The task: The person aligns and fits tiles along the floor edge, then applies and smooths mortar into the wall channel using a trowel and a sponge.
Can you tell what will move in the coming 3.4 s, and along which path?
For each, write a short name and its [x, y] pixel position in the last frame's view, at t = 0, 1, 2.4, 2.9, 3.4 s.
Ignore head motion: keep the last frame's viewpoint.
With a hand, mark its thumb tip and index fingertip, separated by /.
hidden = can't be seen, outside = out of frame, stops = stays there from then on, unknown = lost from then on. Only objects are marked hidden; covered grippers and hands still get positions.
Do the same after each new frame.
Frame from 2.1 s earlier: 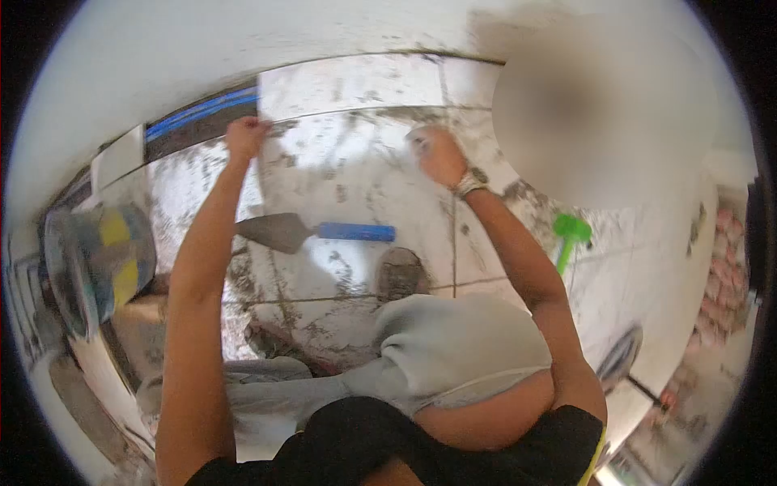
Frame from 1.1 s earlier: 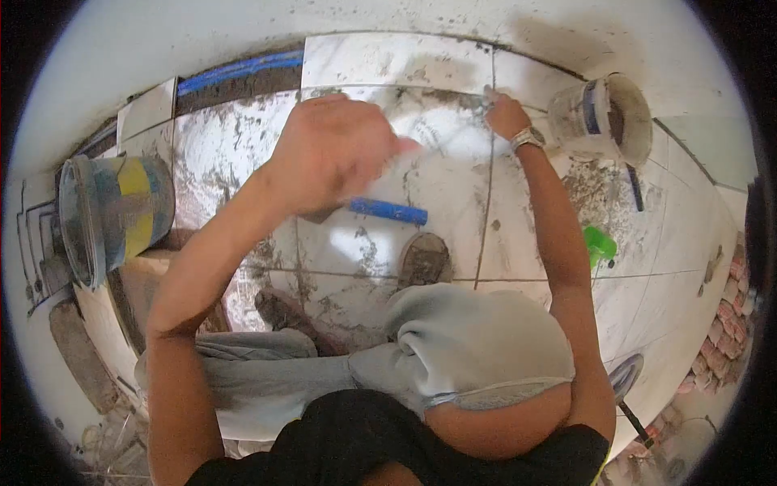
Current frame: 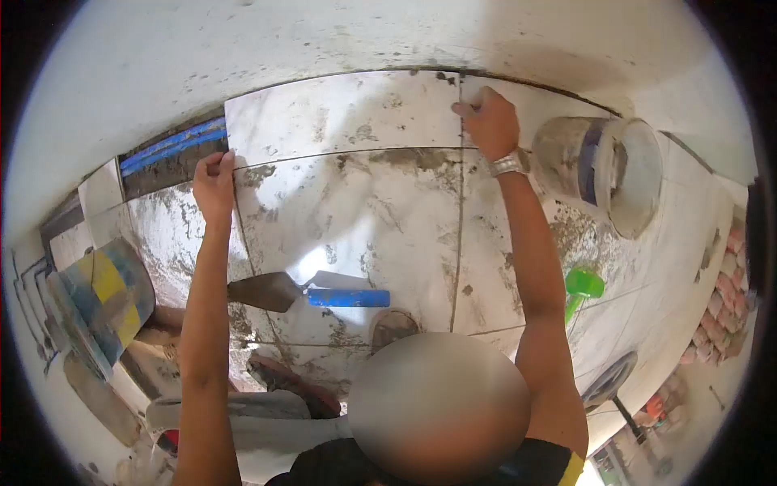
mortar-stained white tile strip: [344, 113] [346, 110] [262, 125] [100, 280] [72, 266]
blue-handled trowel: [303, 293] [303, 293] [303, 293] [303, 296] [344, 273]
left hand: [230, 154]/[222, 154] [233, 152]/[230, 161] [106, 177]/[116, 151] [37, 345]/[42, 326] [31, 334]/[32, 318]
right hand: [456, 108]/[477, 109] [452, 106]/[475, 108] [480, 148]/[482, 152] [327, 318]/[324, 297] [363, 302]/[367, 283]

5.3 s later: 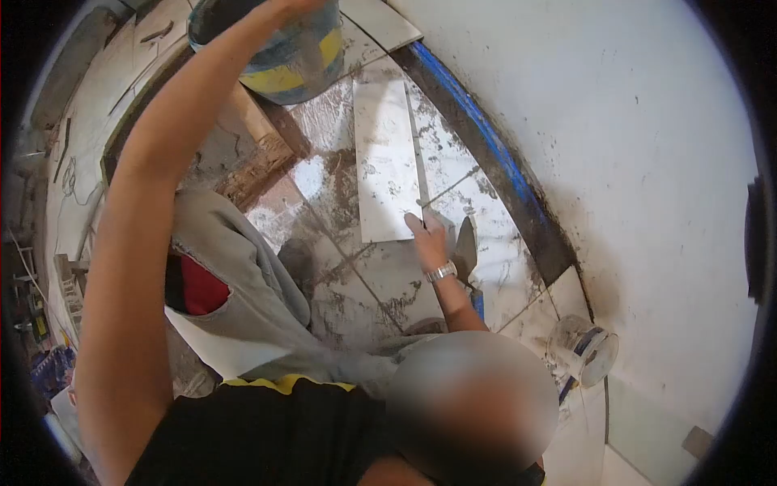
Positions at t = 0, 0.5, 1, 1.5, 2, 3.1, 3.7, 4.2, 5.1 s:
clean white tile strip: [380, 19] [380, 19] [380, 19] [378, 13] [366, 12] [442, 146] [484, 199] [490, 208] [530, 217]
blue and yellow bucket: [277, 46] [277, 46] [277, 46] [276, 7] [281, 4] [284, 25] stops

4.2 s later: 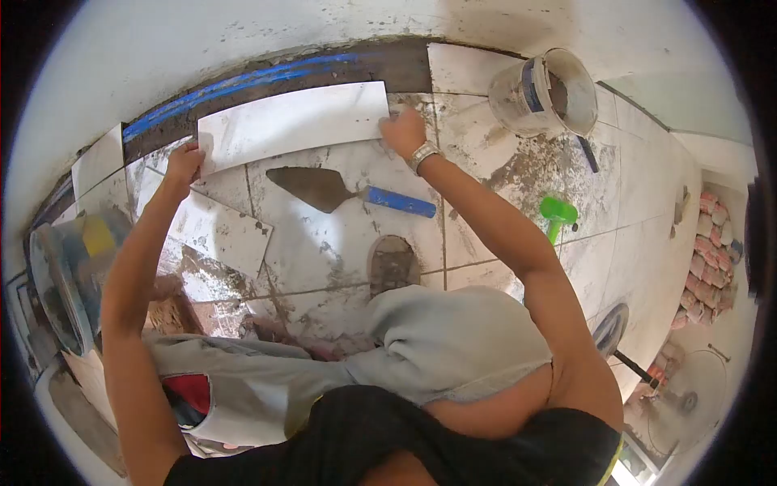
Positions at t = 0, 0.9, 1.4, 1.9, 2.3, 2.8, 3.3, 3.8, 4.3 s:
mortar-stained white tile strip: [204, 222] [204, 222] [204, 222] [204, 222] [204, 222] [204, 222] [204, 222] [205, 213] [184, 173]
clean white tile strip: [291, 122] [328, 71] [320, 71] [327, 70] [334, 70] [335, 71] [321, 68] stops
left hand: [203, 150]/[205, 144] [242, 92]/[241, 88] [244, 95]/[242, 97] [243, 96]/[241, 98] [242, 94]/[242, 97] [241, 94]/[240, 97] [135, 197]/[143, 180] [146, 200]/[139, 192] [118, 160]/[120, 160]
right hand: [386, 121]/[391, 117] [422, 69]/[421, 64] [430, 86]/[430, 73] [433, 87]/[432, 74] [440, 85]/[438, 75] [437, 86]/[437, 82] [281, 224]/[276, 223] [255, 260]/[262, 259] [228, 203]/[234, 198]

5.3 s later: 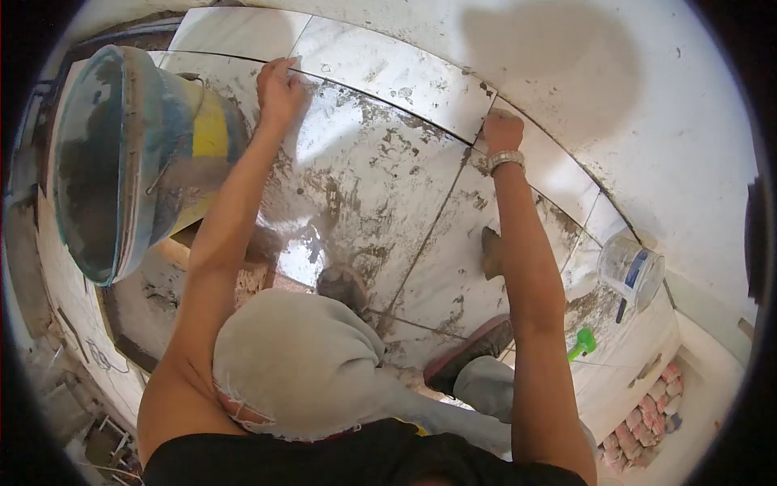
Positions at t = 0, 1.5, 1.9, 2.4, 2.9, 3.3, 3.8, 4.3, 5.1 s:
left hand: [297, 77]/[298, 57] [331, 61]/[330, 41] [296, 36]/[298, 31] [296, 42]/[307, 29] [270, 66]/[272, 54] [290, 22]/[300, 14] [292, 17]/[302, 13] [296, 22]/[305, 15] [308, 40]/[309, 25]
right hand: [488, 119]/[489, 116] [488, 126]/[482, 121] [487, 129]/[481, 120] [489, 127]/[483, 122] [486, 124]/[483, 130] [491, 126]/[483, 120] [491, 125]/[483, 120] [491, 126]/[483, 119] [489, 137]/[488, 130]

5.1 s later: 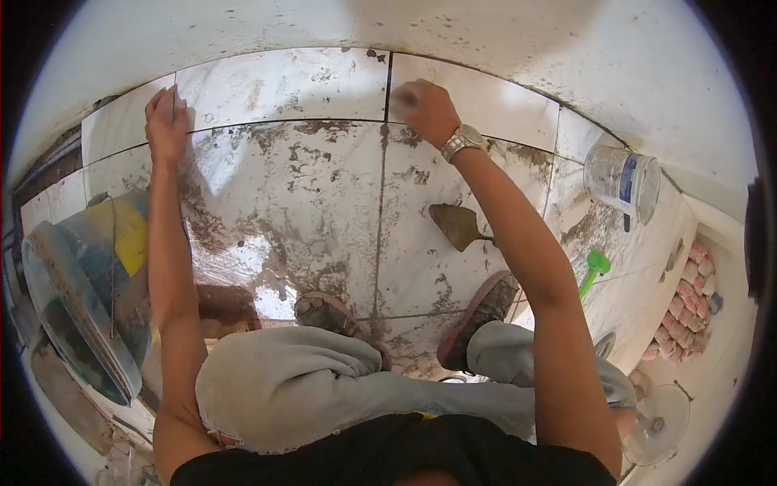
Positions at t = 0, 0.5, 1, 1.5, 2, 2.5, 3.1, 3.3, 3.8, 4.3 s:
clean white tile strip: [121, 122] [121, 122] [121, 122] [121, 122] [121, 122] [121, 122] [121, 122] [121, 122] [138, 117] [135, 116]
blue and yellow bucket: [87, 289] [87, 289] [87, 289] [98, 294] [86, 295] [58, 291] stops
left hand: [179, 101]/[173, 86] [176, 119]/[170, 97] [188, 150]/[172, 129] [150, 279]/[122, 257] [127, 277]/[101, 257] [86, 271]/[68, 254] [138, 172]/[135, 155] [167, 134]/[161, 119] [121, 112]/[122, 95] [111, 111]/[113, 96]
right hand: [398, 105]/[396, 97] [392, 102]/[387, 101] [394, 99]/[388, 94] [378, 75]/[384, 82] [367, 65]/[378, 67] [411, 70]/[401, 63] [387, 117]/[386, 104] [375, 137]/[376, 119] [400, 124]/[401, 101] [450, 114]/[450, 95]

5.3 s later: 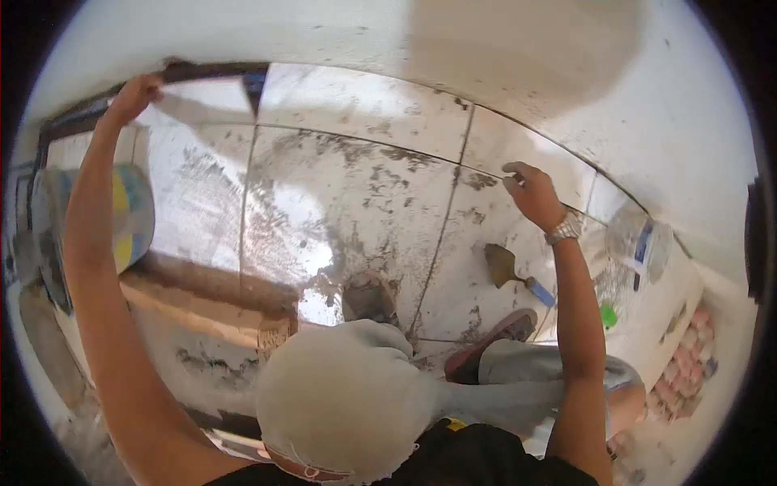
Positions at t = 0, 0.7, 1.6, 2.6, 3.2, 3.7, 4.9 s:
mortar-stained white tile strip: [364, 107] [364, 107] [368, 101] [296, 104] [213, 95] [202, 94] [200, 95]
clean white tile strip: [200, 100] [345, 230] [314, 265] stops
left hand: [156, 93]/[160, 82] [330, 200]/[328, 196] [270, 109]/[258, 111] [196, 115]/[198, 115] [185, 126]/[173, 121] [192, 121]/[175, 119] [197, 117]/[181, 115]
right hand: [510, 181]/[508, 168] [422, 223]/[415, 201] [447, 170]/[453, 152] [387, 131]/[388, 136] [266, 106]/[272, 105] [258, 101]/[266, 104] [259, 107]/[263, 116]

